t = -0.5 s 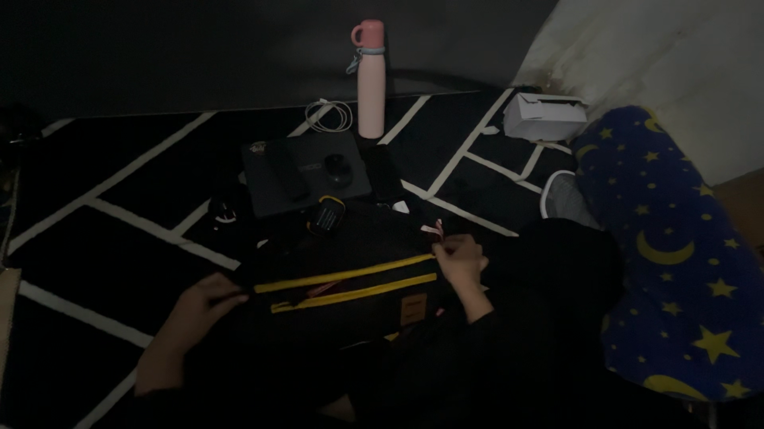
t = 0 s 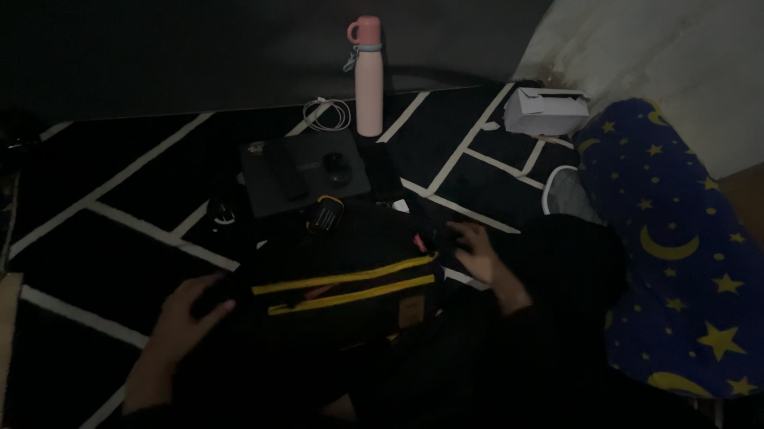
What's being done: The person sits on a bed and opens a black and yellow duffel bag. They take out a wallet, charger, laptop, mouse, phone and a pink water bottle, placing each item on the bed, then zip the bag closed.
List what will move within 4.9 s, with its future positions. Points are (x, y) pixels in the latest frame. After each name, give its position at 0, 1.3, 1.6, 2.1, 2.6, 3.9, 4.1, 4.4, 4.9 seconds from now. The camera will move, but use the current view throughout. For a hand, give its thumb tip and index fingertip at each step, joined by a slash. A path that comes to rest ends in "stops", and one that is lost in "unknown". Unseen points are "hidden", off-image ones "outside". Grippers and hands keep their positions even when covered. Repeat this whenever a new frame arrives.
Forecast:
black and yellow duffel bag: (340, 298) (350, 260) (329, 218) (264, 117) (225, 45) (225, 70) (218, 69) (224, 61) (224, 61)
left hand: (234, 307)/(216, 276) (264, 266)/(231, 250) (232, 220)/(184, 210) (178, 126)/(108, 133) (163, 60)/(88, 56) (177, 89)/(131, 97) (186, 101)/(140, 104) (232, 111)/(197, 79) (338, 174)/(340, 140)
right hand: (451, 255)/(451, 228) (457, 211)/(471, 177) (443, 211)/(466, 145) (380, 103)/(413, 43) (329, 36)/outside (306, 60)/(327, 35) (304, 58)/(327, 39) (315, 76)/(342, 53) (409, 67)/(417, 29)

